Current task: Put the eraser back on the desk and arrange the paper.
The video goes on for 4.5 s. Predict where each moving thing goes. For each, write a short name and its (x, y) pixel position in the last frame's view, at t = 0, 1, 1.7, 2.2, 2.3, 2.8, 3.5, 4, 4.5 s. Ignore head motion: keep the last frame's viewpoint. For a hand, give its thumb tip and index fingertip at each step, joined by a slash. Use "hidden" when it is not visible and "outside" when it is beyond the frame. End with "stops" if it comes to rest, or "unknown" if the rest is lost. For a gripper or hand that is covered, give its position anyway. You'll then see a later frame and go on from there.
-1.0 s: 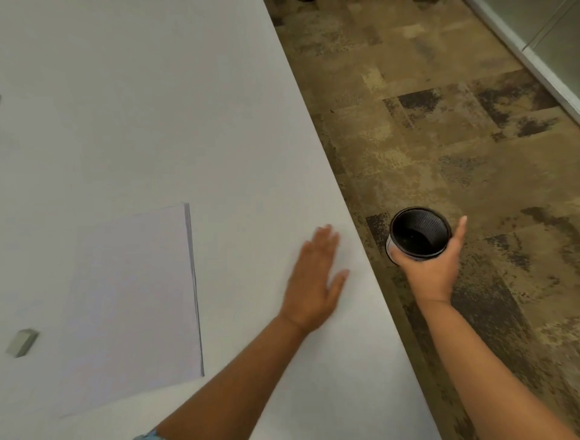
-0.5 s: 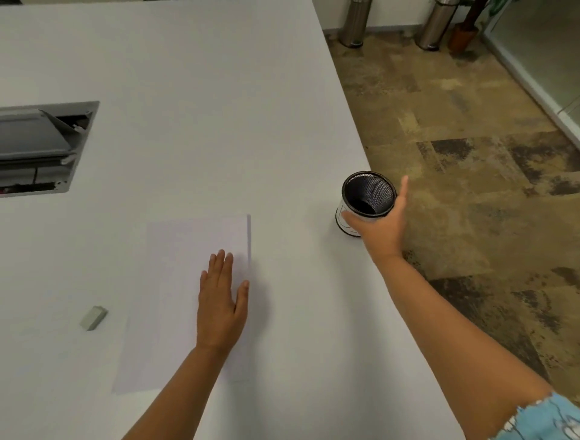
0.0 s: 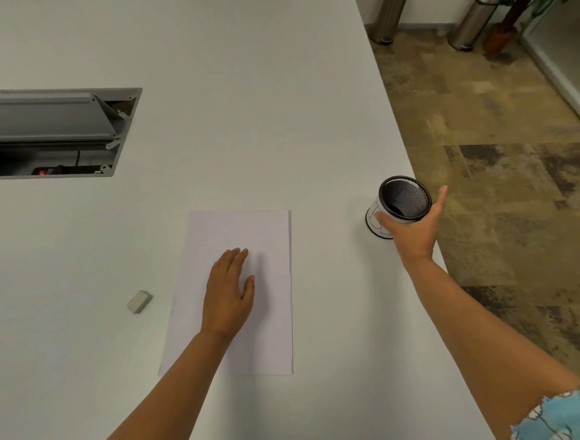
small white eraser: (139, 301) hidden (330, 231) stops
left hand: (251, 274)/(244, 249) (248, 269)/(233, 251) (258, 260)/(247, 246) (195, 262)/(165, 265) (190, 270)/(160, 280) (186, 279)/(174, 284) (181, 294)/(185, 294) (181, 293)/(185, 297) (166, 299)/(172, 302)
right hand: (374, 215)/(440, 186) (243, 299)/(253, 257) (330, 239)/(331, 219) (307, 265)/(315, 249) (295, 276)/(301, 258) (292, 272)/(294, 255) (316, 281)/(310, 264) (313, 289)/(304, 273) (322, 300)/(317, 281)

